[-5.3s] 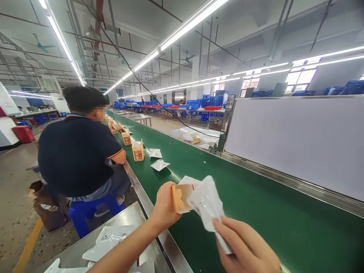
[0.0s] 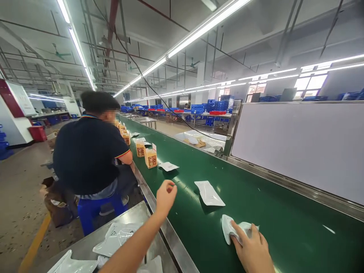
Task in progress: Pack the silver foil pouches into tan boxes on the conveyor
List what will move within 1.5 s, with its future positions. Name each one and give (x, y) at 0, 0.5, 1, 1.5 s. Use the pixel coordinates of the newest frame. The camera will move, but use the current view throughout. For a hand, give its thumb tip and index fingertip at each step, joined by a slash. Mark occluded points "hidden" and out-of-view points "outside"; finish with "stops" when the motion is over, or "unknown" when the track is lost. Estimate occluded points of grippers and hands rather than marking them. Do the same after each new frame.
tan cardboard box: (151, 157) (154, 159) (187, 166) outside
silver foil pouch: (236, 230) (246, 220) (267, 200) outside
left hand: (174, 187)/(175, 187) (152, 157)/(148, 156) (181, 177)/(178, 162) (265, 259)/(274, 235)

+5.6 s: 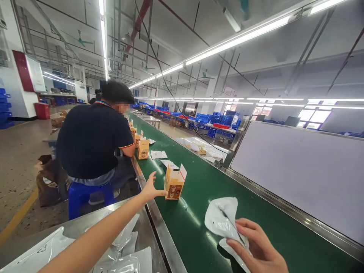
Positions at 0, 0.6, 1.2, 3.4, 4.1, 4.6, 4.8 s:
tan cardboard box: (175, 183) (197, 204) outside hidden hidden hidden hidden
tan cardboard box: hidden hidden hidden hidden (266, 269) outside hidden
silver foil pouch: hidden hidden hidden (275, 231) outside hidden hidden
left hand: (169, 192)/(158, 175) (194, 205)/(192, 188) outside/(249, 251) unknown

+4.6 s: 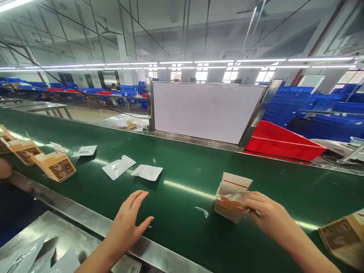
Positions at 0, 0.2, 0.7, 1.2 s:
tan cardboard box: (57, 166) (57, 166) (57, 166) (82, 168)
silver foil pouch: (147, 172) (147, 172) (147, 172) (166, 169)
left hand: (147, 211)/(148, 194) (137, 212)/(140, 199) (74, 186)/(50, 188) (89, 179)/(74, 169)

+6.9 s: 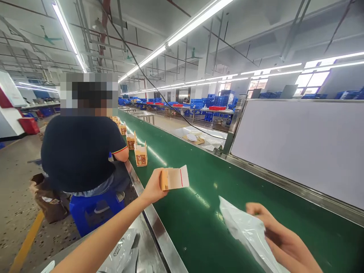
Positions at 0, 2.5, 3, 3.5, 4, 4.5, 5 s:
tan cardboard box: hidden (147, 190) (147, 190) (164, 188) (186, 222) outside outside
silver foil pouch: hidden outside outside (164, 271) (193, 207) hidden hidden
left hand: (169, 191)/(167, 172) (120, 233)/(121, 225) (131, 217)/(130, 207) (166, 196)/(156, 172) (178, 218)/(179, 195) outside/(205, 229) (149, 246)/(152, 241)
right hand: (253, 229)/(246, 234) outside outside outside/(175, 272) (201, 226)/(184, 220) outside outside

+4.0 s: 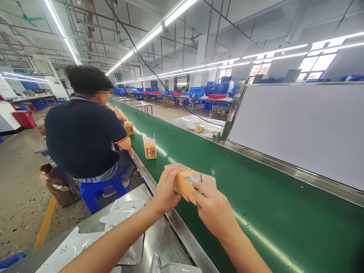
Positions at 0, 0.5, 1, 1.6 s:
tan cardboard box: (189, 187) (263, 238) outside hidden
silver foil pouch: (173, 267) (173, 267) (173, 267) (189, 262)
left hand: (180, 191)/(181, 172) (209, 234)/(204, 196) (157, 213)/(158, 210) outside/(185, 241)
right hand: (200, 193)/(186, 190) (269, 249)/(261, 235) outside (191, 248)/(188, 243)

